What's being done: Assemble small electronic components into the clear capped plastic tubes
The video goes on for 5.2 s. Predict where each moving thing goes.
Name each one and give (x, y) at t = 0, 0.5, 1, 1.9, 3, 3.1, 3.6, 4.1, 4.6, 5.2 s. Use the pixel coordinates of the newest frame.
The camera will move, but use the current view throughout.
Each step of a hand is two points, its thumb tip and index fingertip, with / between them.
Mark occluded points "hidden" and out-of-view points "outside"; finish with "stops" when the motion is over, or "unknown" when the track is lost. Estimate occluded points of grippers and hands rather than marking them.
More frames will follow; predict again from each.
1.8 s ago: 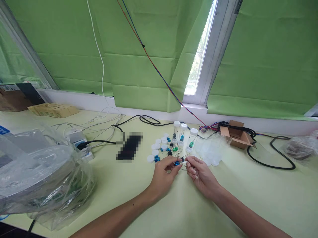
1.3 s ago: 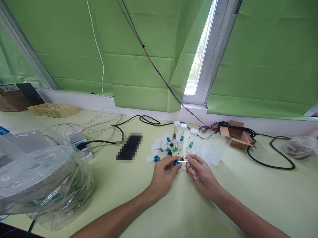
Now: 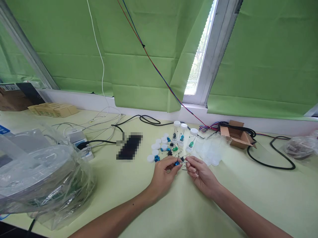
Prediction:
blue component with wire leads: (177, 163) (176, 160) (176, 162) (177, 163) (175, 162) (176, 162) (175, 161) (176, 161) (176, 160) (181, 168)
left hand: (182, 164)/(183, 165) (182, 162)/(180, 162) (183, 163)/(182, 162) (183, 164)/(183, 164) (181, 163)/(178, 161) (180, 162)/(178, 161) (181, 162)/(178, 161) (179, 160)/(175, 154) (180, 161)/(181, 159) (183, 170)/(183, 162)
right hand: (186, 157)/(189, 161) (186, 159)/(184, 160) (187, 160)/(186, 166) (188, 161)/(188, 169) (191, 165)/(189, 168) (192, 165)/(189, 168) (192, 163)/(189, 163) (188, 169)/(184, 168) (188, 169)/(183, 170) (191, 165)/(188, 163)

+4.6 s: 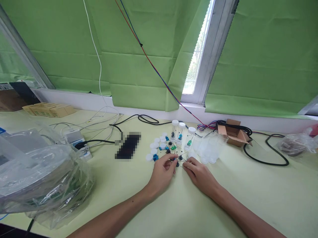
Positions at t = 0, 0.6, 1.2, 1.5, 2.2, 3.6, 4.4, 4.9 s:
blue component with wire leads: (174, 159) (179, 167) (178, 167) (178, 168) (178, 170) (172, 158) (173, 157) (176, 158)
left hand: (178, 160)/(179, 158) (181, 168)/(181, 160) (179, 170)/(182, 164) (177, 169)/(181, 163) (179, 165)/(178, 161) (172, 153)/(171, 151) (174, 152)/(173, 154) (176, 154)/(176, 157)
right hand: (186, 167)/(182, 168) (189, 163)/(186, 161) (186, 167)/(183, 168) (186, 168)/(183, 169) (186, 168)/(183, 168) (182, 171)/(176, 167) (183, 171)/(175, 167) (185, 168)/(180, 166)

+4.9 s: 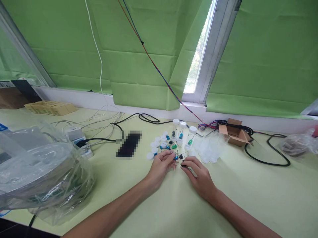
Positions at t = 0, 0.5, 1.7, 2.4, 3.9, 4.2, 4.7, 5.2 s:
left hand: (177, 153)/(177, 156) (179, 157)/(180, 158) (179, 158)/(179, 157) (182, 162)/(181, 158) (182, 163)/(180, 160) stops

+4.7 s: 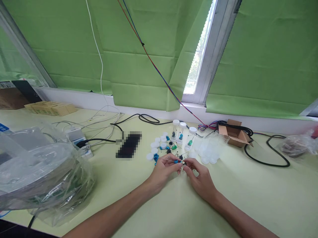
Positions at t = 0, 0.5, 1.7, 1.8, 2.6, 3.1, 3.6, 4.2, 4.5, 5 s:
right hand: (186, 166)/(183, 164) (186, 166)/(183, 166) (186, 165)/(184, 171) (187, 165)/(186, 175) (185, 167)/(183, 165) (187, 164)/(188, 178) (185, 167)/(183, 164) (187, 165)/(187, 178) (187, 164)/(185, 173) (186, 167)/(184, 164)

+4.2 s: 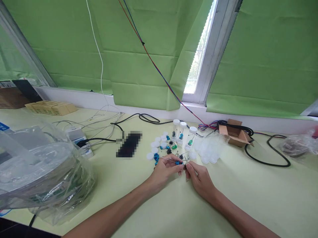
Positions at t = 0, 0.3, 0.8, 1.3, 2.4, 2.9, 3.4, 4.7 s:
left hand: (184, 166)/(182, 163) (183, 164)/(181, 162) (183, 164)/(181, 161) (184, 166)/(183, 162) (179, 155)/(177, 163) stops
right hand: (188, 164)/(188, 177) (188, 164)/(186, 172) (186, 166)/(184, 163) (188, 164)/(187, 176) (186, 166)/(185, 164) (187, 165)/(186, 172) (187, 165)/(185, 169) (183, 166)/(183, 162)

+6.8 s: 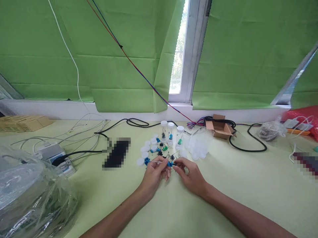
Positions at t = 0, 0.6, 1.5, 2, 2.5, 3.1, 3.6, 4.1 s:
right hand: (175, 167)/(174, 165) (175, 165)/(174, 164) (177, 163)/(179, 175) (175, 168)/(173, 164) (177, 163)/(181, 176) (175, 167)/(174, 164) (177, 164)/(180, 176) (174, 168)/(174, 163)

